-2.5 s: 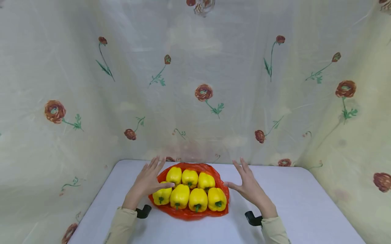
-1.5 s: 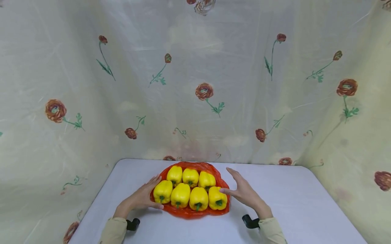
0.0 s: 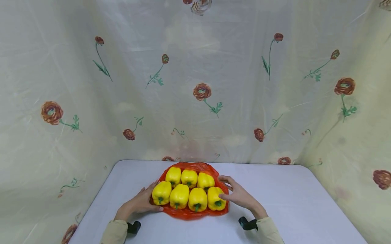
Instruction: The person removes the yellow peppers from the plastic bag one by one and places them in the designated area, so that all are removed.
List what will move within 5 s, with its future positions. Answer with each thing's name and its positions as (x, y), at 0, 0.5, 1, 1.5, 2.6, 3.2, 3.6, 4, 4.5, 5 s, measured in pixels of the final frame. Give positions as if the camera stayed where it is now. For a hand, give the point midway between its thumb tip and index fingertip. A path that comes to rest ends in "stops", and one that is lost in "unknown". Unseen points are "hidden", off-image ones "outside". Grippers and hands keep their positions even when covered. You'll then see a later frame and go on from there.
right hand: (220, 181) (219, 183) (218, 187) (218, 189) (218, 190) (217, 190) (217, 190) (217, 189) (218, 187) (219, 185)

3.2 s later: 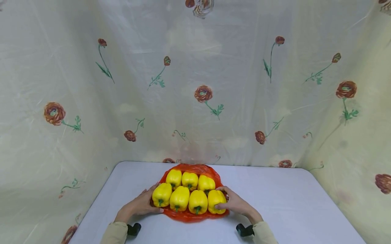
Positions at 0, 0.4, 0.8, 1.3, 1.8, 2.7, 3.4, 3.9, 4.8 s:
yellow bell pepper: (216, 201) (216, 202) (216, 202) (217, 199) (218, 197) (225, 192) (236, 188) (242, 188) (247, 190)
right hand: (217, 192) (218, 192) (218, 192) (218, 189) (219, 188) (226, 183) (237, 179) (243, 179) (248, 181)

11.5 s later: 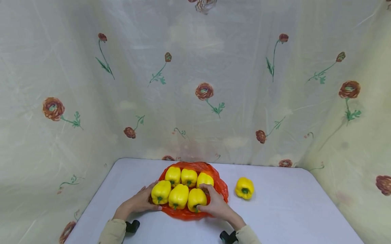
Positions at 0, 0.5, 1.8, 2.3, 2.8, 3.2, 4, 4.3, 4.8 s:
yellow bell pepper: (197, 200) (197, 201) (197, 202) (198, 201) (206, 194) (218, 185) (247, 176) (257, 177) (266, 183)
right hand: (201, 191) (201, 191) (203, 192) (204, 192) (212, 186) (224, 179) (251, 171) (261, 172) (269, 177)

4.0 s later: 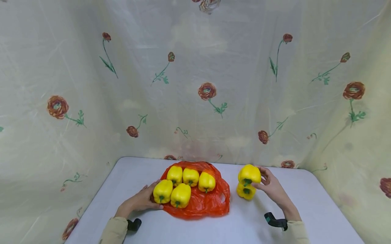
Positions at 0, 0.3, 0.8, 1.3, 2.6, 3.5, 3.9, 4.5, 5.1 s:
yellow bell pepper: (249, 176) (259, 178) (268, 183) (267, 190) stops
right hand: (253, 171) (263, 172) (271, 178) (270, 184) (271, 180) (280, 176) (279, 170) (262, 166) (241, 170)

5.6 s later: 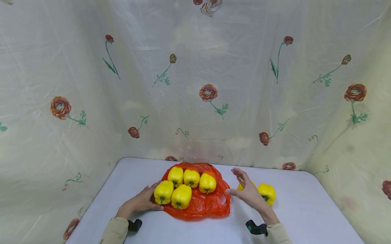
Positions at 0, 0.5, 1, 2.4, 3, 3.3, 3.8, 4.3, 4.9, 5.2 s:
yellow bell pepper: (181, 197) (181, 197) (181, 197) (181, 197) (181, 197) (182, 197) (183, 194) (186, 191) (200, 186) (210, 181)
right hand: (231, 174) (226, 177) (213, 177) (189, 188) (189, 189) (189, 188) (190, 186) (193, 183) (206, 179) (216, 175)

